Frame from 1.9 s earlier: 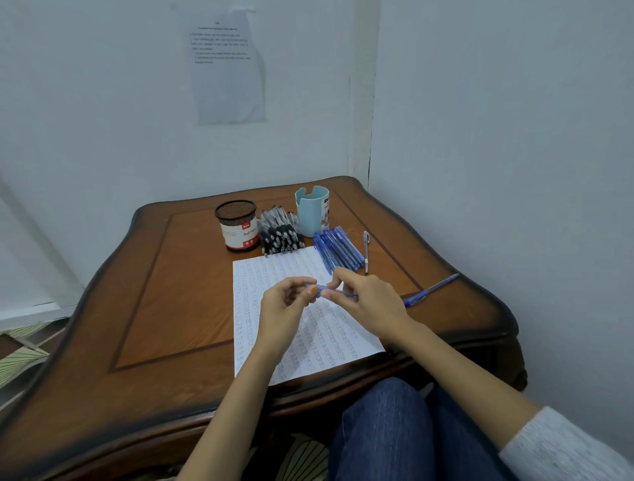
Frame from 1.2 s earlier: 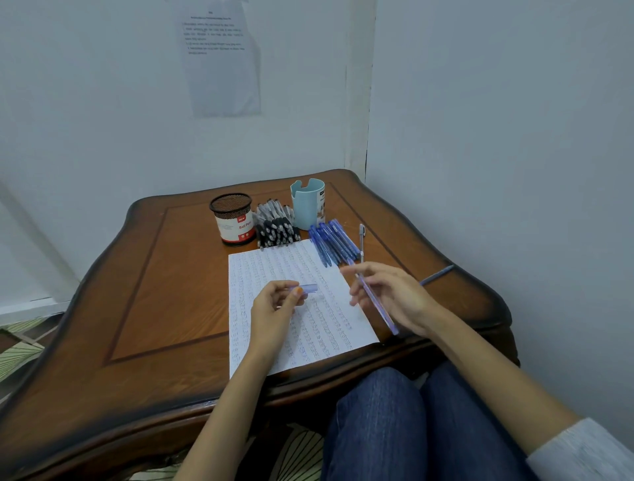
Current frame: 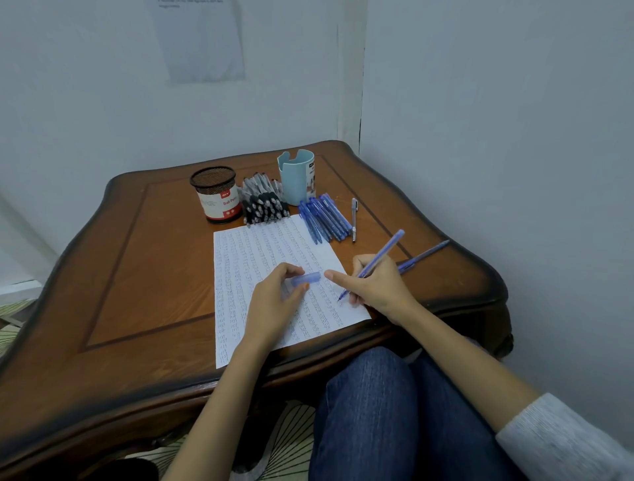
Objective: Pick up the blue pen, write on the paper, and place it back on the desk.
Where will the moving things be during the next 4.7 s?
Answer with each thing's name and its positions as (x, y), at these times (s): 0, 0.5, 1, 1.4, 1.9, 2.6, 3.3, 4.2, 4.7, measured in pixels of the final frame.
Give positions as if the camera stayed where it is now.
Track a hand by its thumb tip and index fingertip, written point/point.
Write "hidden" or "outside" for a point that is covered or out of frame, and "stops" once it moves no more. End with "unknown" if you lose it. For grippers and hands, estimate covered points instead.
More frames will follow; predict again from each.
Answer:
light blue translucent pen: (372, 265) (368, 265) (368, 266) (369, 265) (371, 265) (372, 253) (353, 262) (346, 261) (342, 245)
translucent blue pen cap: (308, 279) (308, 278) (309, 278) (308, 278) (309, 279) (309, 278) (317, 278) (313, 277) (312, 249)
left hand: (304, 282)/(303, 273) (305, 282)/(305, 273) (305, 282)/(304, 273) (305, 282)/(305, 273) (305, 282)/(304, 274) (305, 283)/(309, 272) (310, 282)/(317, 273) (307, 280)/(314, 272) (302, 264)/(297, 243)
right hand: (331, 271)/(358, 284) (346, 277)/(359, 286) (346, 278)/(361, 286) (347, 279)/(362, 285) (349, 277)/(364, 284) (351, 248)/(345, 263) (333, 268)/(328, 268) (342, 254)/(337, 257) (351, 241)/(349, 234)

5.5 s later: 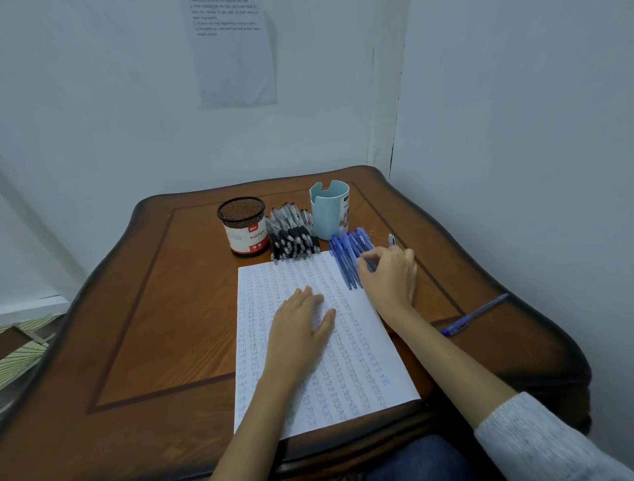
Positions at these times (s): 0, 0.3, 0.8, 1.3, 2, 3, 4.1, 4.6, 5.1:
dark blue click pen: (475, 314) (475, 314) (466, 322) (460, 294) (446, 315) (436, 329) (420, 334) (423, 333) (432, 327)
left hand: (332, 307)/(323, 289) (336, 307)/(333, 317) (364, 326)/(364, 318) (365, 335)/(365, 323) (365, 360)/(361, 336) (382, 399)/(362, 335) (385, 404)/(362, 334) stops
right hand: (363, 255)/(363, 255) (391, 280)/(378, 281) (468, 319)/(449, 317) (443, 295)/(435, 251) (441, 287)/(403, 323) (375, 326)/(404, 348) (388, 346)/(407, 363) (389, 346)/(411, 362) (389, 337)/(412, 354)

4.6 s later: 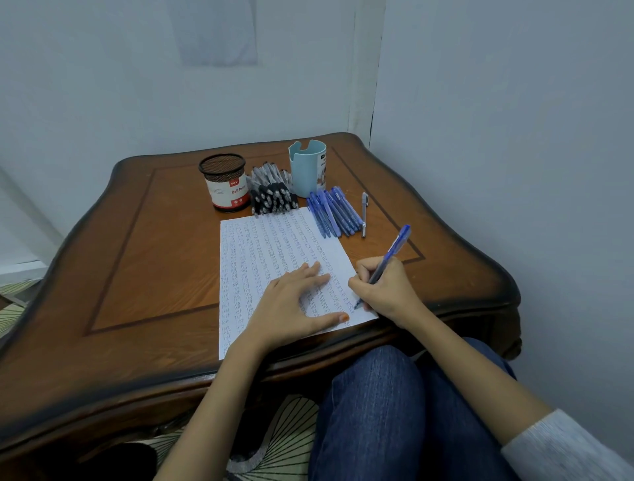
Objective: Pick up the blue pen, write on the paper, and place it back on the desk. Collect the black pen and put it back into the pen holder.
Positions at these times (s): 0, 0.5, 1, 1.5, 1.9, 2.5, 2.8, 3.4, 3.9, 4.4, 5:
dark blue click pen: (383, 266) (391, 261) (373, 266) (359, 262) (350, 240) (342, 207) (349, 207) stops
black mesh pen holder with label: (226, 182) (226, 182) (226, 182) (226, 182) (226, 182) (226, 182) (226, 182) (226, 182) (226, 183) (201, 202) (162, 231)
left hand: (347, 318)/(332, 272) (347, 317)/(332, 272) (336, 299)/(326, 273) (317, 286)/(302, 267) (306, 273)/(287, 252) (300, 269)/(285, 247) (274, 259)/(270, 246) (234, 191)/(196, 175) (239, 180)/(205, 162) (215, 199)/(177, 171) (181, 229)/(133, 202)
right hand: (355, 280)/(371, 289) (355, 273)/(372, 282) (365, 244)/(349, 248) (349, 233)/(337, 244) (344, 224)/(338, 230) (330, 206)/(333, 196) (283, 231)/(281, 226) (273, 244)/(273, 227) (279, 244)/(274, 232) (287, 242)/(276, 232) (290, 239)/(283, 241)

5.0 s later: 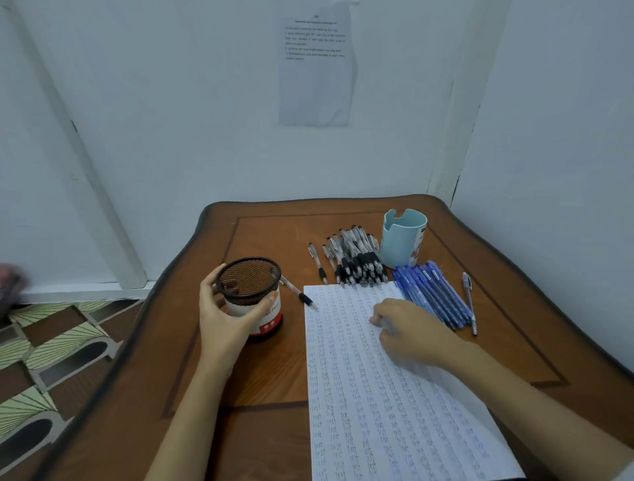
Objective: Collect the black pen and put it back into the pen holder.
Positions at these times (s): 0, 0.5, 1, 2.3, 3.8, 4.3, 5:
black mesh pen holder with label: (253, 299) (248, 294) (251, 290) (258, 291) (261, 290) (265, 291) (271, 293)
black pen with clear barrel: (297, 292) (294, 288) (325, 253) hidden hidden hidden hidden
bunch of black pens: hidden hidden (358, 255) (347, 251) (333, 257) (344, 251) (291, 193)
left hand: (273, 300)/(230, 264) (272, 299)/(225, 260) (278, 297)/(231, 257) (285, 302)/(242, 257) (291, 302)/(241, 253) (291, 303)/(248, 255) (299, 307)/(254, 257)
right hand: (384, 324)/(374, 323) (294, 291)/(301, 288) (325, 272)/(318, 265) (328, 256)/(365, 216) (317, 272)/(325, 218) (329, 262)/(342, 221) (259, 192)/(285, 145)

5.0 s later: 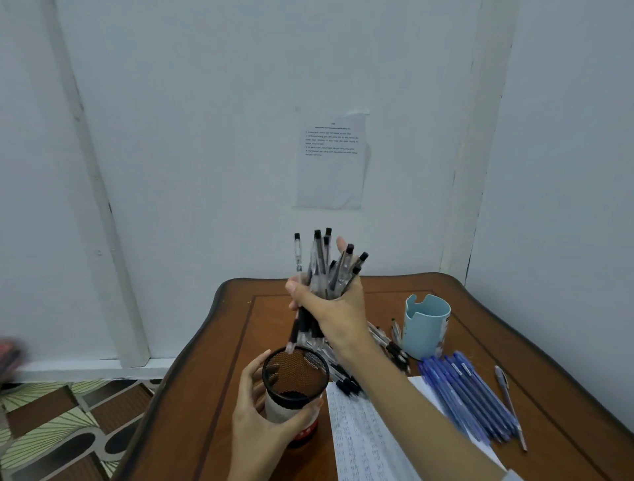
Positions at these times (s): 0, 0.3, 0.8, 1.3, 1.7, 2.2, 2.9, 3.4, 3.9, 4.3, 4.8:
black mesh pen holder with label: (295, 396) (292, 395) (292, 398) (287, 398) (279, 395) (275, 393) (270, 392) (272, 394) (277, 396) (282, 399) (282, 399)
bunch of black pens: (321, 290) (312, 327) (306, 349) (293, 364) (285, 362) (280, 358) (276, 357) (276, 358) (273, 363) (269, 365) (265, 364)
bunch of black pens: (335, 368) (335, 368) (335, 368) (335, 368) (335, 368) (339, 361) (330, 351) (336, 320) (312, 298) (297, 316) (299, 330)
left hand: (327, 414)/(280, 354) (324, 415)/(276, 355) (321, 414)/(280, 356) (317, 407)/(271, 354) (311, 402)/(261, 351) (308, 401)/(253, 349) (303, 400)/(251, 351) (305, 398)/(250, 351) (310, 400)/(257, 350) (316, 403)/(269, 352) (317, 404)/(266, 354)
right hand: (290, 289)/(317, 245) (284, 323)/(318, 294) (279, 343)/(316, 291) (279, 363)/(303, 289) (353, 326)/(347, 312) (325, 371)/(353, 326) (335, 371)/(337, 330) (328, 338)/(332, 278) (286, 300)/(327, 246) (269, 327)/(318, 270) (270, 337)/(292, 307)

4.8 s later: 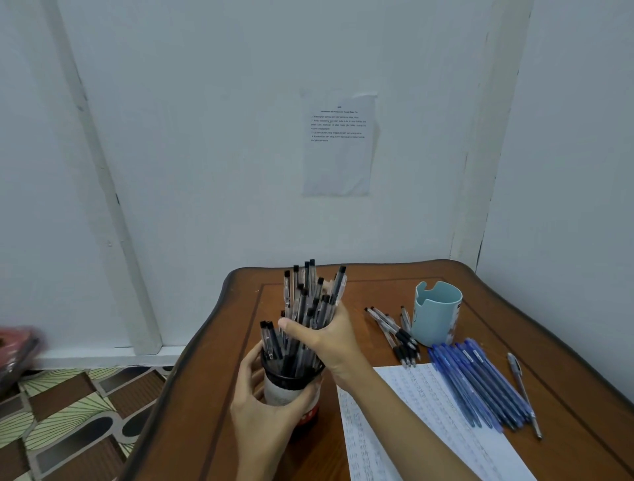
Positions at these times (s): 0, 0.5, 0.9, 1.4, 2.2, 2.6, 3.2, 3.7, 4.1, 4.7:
black mesh pen holder with label: (292, 386) (297, 388) (300, 389) (305, 385) (301, 386) (301, 386) (292, 384) (322, 386) (363, 405) (375, 399)
bunch of black pens: (308, 316) (319, 317) (317, 321) (324, 320) (303, 341) (299, 341) (278, 349) hidden hidden hidden
left hand: (327, 391)/(275, 342) (333, 396)/(282, 341) (338, 395)/(284, 343) (336, 396)/(290, 341) (338, 394)/(283, 338) (339, 396)/(282, 339) (327, 390)/(280, 347) (360, 394)/(299, 336) (413, 415)/(343, 352) (427, 399)/(345, 344)
right hand: (279, 325)/(301, 295) (270, 319)/(333, 245) (281, 311)/(327, 245) (288, 325)/(321, 264) (283, 329)/(319, 262) (276, 338)/(299, 297) (276, 314)/(282, 280) (320, 305)/(317, 290) (337, 315)/(350, 298) (352, 301)/(330, 281)

